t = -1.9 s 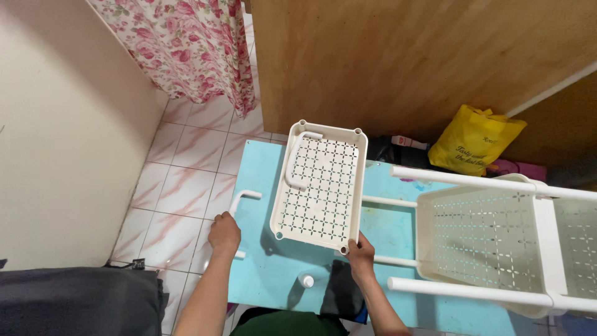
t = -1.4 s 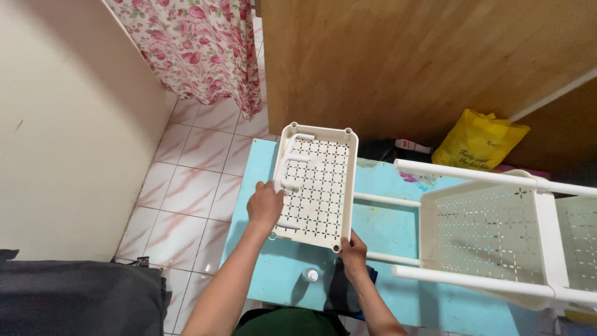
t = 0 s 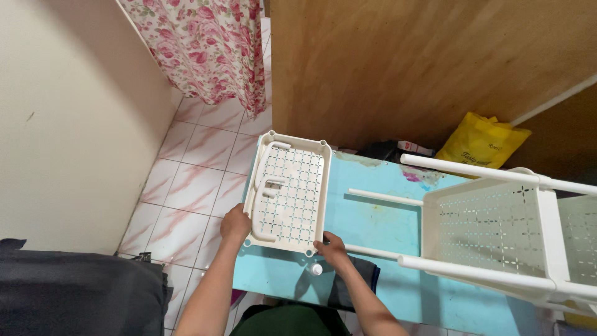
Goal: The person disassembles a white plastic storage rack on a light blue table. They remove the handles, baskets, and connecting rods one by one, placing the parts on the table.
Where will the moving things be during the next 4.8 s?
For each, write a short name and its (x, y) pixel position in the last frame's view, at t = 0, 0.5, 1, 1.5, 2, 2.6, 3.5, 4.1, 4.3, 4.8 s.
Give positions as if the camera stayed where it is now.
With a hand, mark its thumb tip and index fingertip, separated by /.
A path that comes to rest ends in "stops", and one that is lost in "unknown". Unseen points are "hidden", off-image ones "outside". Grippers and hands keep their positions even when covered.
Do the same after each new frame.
white connecting rod: (474, 273) (474, 273) (474, 273) (423, 248) (428, 233) (426, 239) (440, 268) (436, 268) (430, 247) (373, 214)
white wheeled storage rack: (550, 241) (550, 241) (550, 241) (544, 230) (549, 228) (542, 230) (549, 231) stops
left hand: (246, 214)/(245, 207) (255, 212)/(239, 196) (402, 248)/(394, 216) (517, 291)/(499, 265) (499, 261)/(494, 250) (506, 267)/(491, 255) (518, 264)/(483, 256) (435, 206)/(433, 199) (435, 236)/(426, 222) (377, 231)/(370, 215)
right hand: (315, 242)/(316, 236) (334, 247)/(339, 236) (437, 322)/(431, 292) (513, 287)/(531, 237) (503, 274)/(522, 227) (498, 276)/(517, 228) (507, 278)/(533, 228) (435, 313)/(426, 297) (427, 290)/(419, 279) (379, 268)/(379, 249)

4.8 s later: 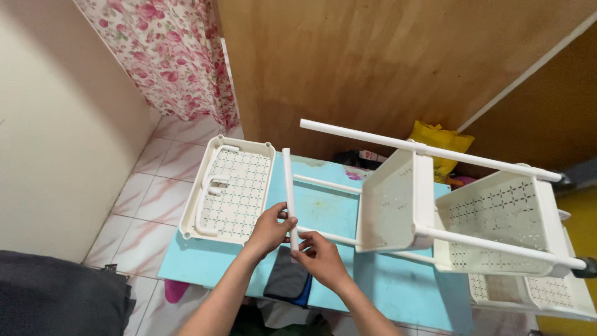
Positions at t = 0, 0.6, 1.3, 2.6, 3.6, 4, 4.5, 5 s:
white connecting rod: (290, 203) (250, 199) (262, 205) (250, 199) stops
white connecting rod: (358, 135) (358, 135) (358, 135) (358, 135) (329, 142) stops
white wheeled storage rack: (450, 210) (450, 210) (450, 210) (450, 210) (432, 217) (429, 220) stops
left hand: (294, 220)/(292, 207) (250, 208)/(247, 197) (258, 223)/(257, 210) (337, 201)/(338, 170) (381, 166)/(378, 152) (373, 165)/(374, 154) (382, 173)/(375, 154) (386, 166)/(373, 155)
right hand: (293, 253)/(298, 237) (252, 235)/(261, 222) (255, 242)/(261, 235) (388, 211)/(399, 185) (394, 160)/(391, 147) (388, 163)/(387, 152) stops

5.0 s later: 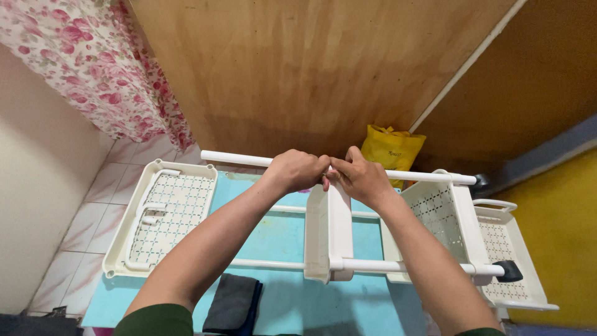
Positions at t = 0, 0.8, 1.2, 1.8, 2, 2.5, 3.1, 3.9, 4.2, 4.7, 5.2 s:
white connecting rod: (264, 162) (265, 196) (250, 196) (212, 198) (199, 211) (198, 231) (202, 233) (194, 236) stops
white wheeled storage rack: (384, 229) (394, 226) (394, 230) (394, 230) (394, 230) (394, 230) (394, 230) (394, 230) (394, 230) (392, 225) (399, 220)
left hand: (328, 179)/(315, 168) (302, 159)/(299, 154) (265, 141)/(269, 141) (216, 215)/(218, 194) (204, 227)/(205, 210) (203, 242)/(202, 234) (206, 243)/(200, 237) (263, 261)/(261, 248) (283, 279)/(280, 264) (301, 281)/(304, 259) (310, 284)/(306, 274)
right hand: (331, 173)/(327, 162) (332, 175)/(334, 151) (251, 242)/(263, 227) (201, 239)/(213, 244) (196, 248)/(208, 247) (219, 262)/(227, 255) (226, 265)/(235, 258) (286, 293)/(296, 294) (315, 301)/(333, 294) (317, 277)/(346, 266) (326, 221)/(357, 207)

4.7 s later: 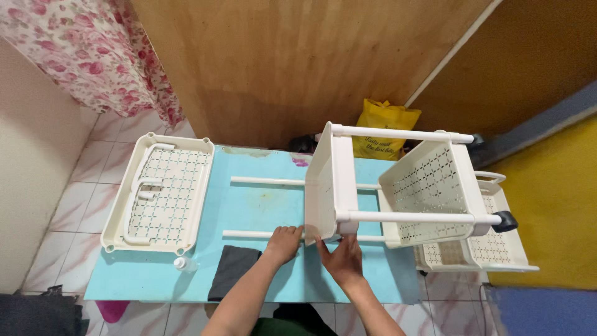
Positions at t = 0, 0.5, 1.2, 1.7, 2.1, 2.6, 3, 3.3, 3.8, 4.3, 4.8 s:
white connecting rod: (264, 234) (258, 229) (252, 246) (253, 233) (253, 223) (251, 230) (248, 231) (242, 234) (265, 208) (266, 177) (213, 164)
white wheeled storage rack: (387, 189) (395, 180) (358, 183) (359, 185) (359, 180) stops
left hand: (299, 246)/(300, 226) (308, 247)/(305, 238) (314, 252)/(298, 252) (314, 240)/(300, 240) (307, 236)/(300, 231) (310, 241)/(298, 232) (308, 242)/(295, 232) (303, 244)/(293, 230) (281, 168)/(285, 155) (270, 161)/(270, 144) (221, 199)/(217, 182)
right hand: (316, 239)/(343, 227) (326, 183)/(355, 169) (304, 154)/(324, 147) (309, 155)/(325, 151) (315, 240)/(330, 194) (311, 241)/(329, 199) (311, 241)/(329, 200) (314, 243)/(329, 202) (288, 229)/(294, 208) (263, 235)/(264, 232) (223, 221)/(232, 210)

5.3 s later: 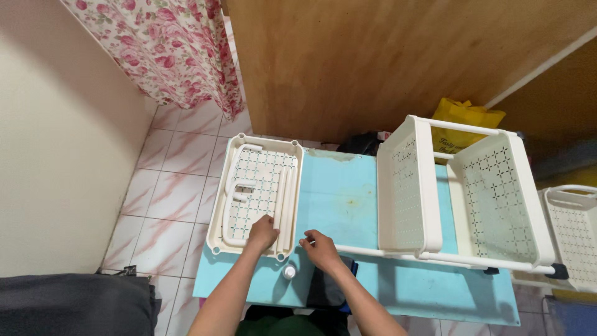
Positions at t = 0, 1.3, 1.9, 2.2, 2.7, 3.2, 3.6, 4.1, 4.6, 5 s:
white connecting rod: (347, 249) (337, 250) (328, 247) (327, 244) (330, 247) (329, 248) (330, 249) (326, 257) (365, 241) (375, 212)
left hand: (278, 230)/(273, 222) (359, 254)/(351, 240) (370, 261)/(364, 248) (368, 252)/(364, 248) (375, 258)/(369, 246) (376, 259)/(370, 248) (377, 259)/(371, 247) (374, 263)/(362, 250) (380, 198)/(379, 199) (370, 165)/(371, 161)
right hand: (301, 240)/(306, 233) (363, 261)/(361, 255) (412, 234)/(422, 214) (385, 223)/(408, 194) (385, 224)/(408, 195) (387, 224)/(410, 195) (388, 224)/(410, 195) (389, 223)/(410, 195) (407, 235)/(421, 215) (369, 257)/(372, 244)

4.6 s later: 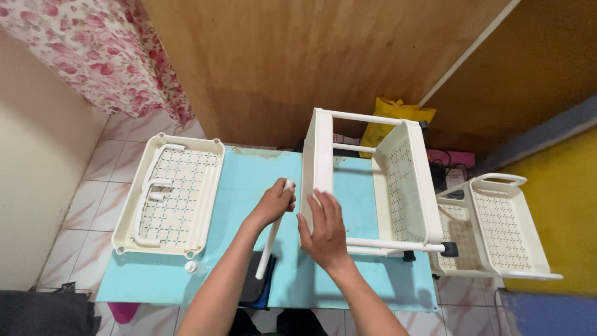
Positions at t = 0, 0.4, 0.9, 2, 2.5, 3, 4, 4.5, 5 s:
white connecting rod: (274, 230) (270, 198) (241, 173) (194, 204) stops
left hand: (292, 188)/(294, 190) (268, 152)/(273, 150) (248, 207)/(246, 194) (203, 229)/(197, 215) (200, 228)/(189, 211) (238, 215)/(229, 184) (324, 202)/(313, 199) (322, 203)/(313, 203) (319, 203)/(311, 203)
right hand: (301, 218)/(312, 197) (273, 244)/(279, 232) (243, 218)/(243, 221) (223, 229)/(228, 221) (226, 228)/(235, 217) (258, 218)/(268, 192) (320, 235)/(331, 227) (320, 239)/(330, 220) (317, 243)/(328, 215)

